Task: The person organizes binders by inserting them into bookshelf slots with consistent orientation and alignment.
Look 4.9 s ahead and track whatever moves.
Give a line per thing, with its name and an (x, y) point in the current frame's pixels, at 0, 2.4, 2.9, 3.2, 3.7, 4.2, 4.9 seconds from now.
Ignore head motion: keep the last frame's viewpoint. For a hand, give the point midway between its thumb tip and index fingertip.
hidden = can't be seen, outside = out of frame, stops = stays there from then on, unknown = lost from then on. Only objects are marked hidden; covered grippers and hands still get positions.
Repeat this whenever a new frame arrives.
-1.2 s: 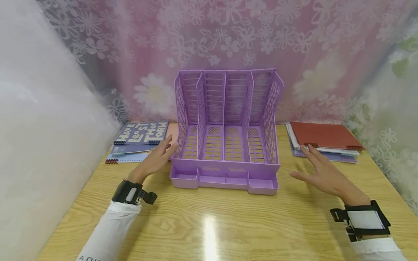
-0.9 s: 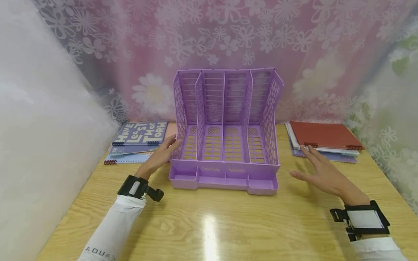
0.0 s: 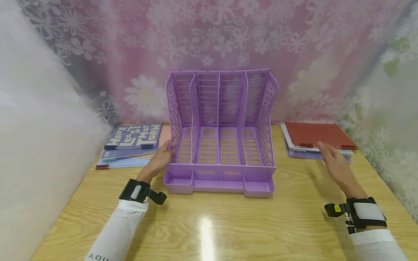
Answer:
red binder notebook: (320, 135) (331, 122) (349, 103) (342, 99) (294, 94) (254, 106) (247, 123)
right hand: (324, 144) (337, 129) (347, 122) (339, 123) (292, 118) (256, 125) (249, 134)

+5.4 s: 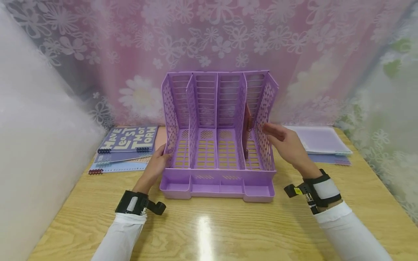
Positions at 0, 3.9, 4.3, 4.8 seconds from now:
white and lilac gradient notebook: (316, 139) (339, 125) (345, 113) (327, 108)
right hand: (268, 130) (342, 139) (348, 139) (329, 136)

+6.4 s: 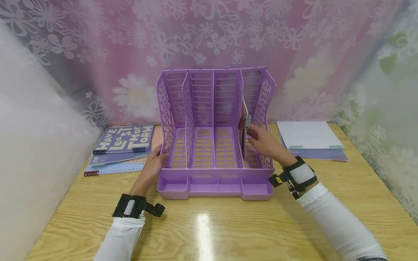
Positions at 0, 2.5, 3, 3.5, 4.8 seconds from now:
white notebook with teal rings: (309, 134) (309, 131) hidden hidden (287, 99)
right hand: (249, 132) (321, 139) unknown

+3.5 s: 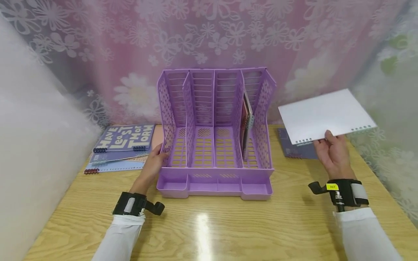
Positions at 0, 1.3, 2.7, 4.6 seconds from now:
white notebook with teal rings: hidden (287, 100) (215, 132) (214, 129)
purple notebook with outlined letters: (299, 146) (299, 146) (299, 146) (304, 135)

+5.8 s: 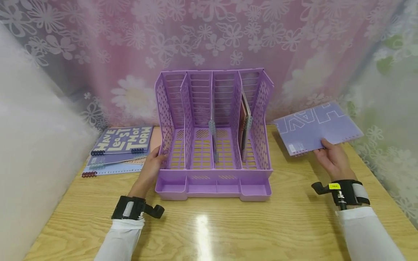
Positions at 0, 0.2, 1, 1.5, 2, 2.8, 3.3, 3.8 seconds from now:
purple notebook with outlined letters: (317, 128) (317, 129) (313, 137) (271, 128) (234, 118) (214, 129) (224, 127) (224, 127)

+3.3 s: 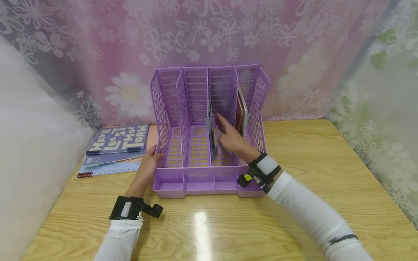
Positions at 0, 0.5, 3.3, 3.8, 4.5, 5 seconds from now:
purple notebook with bold cream letters: (118, 139) (118, 139) hidden hidden (149, 123) (180, 111)
right hand: (222, 126) (236, 133) (264, 136) stops

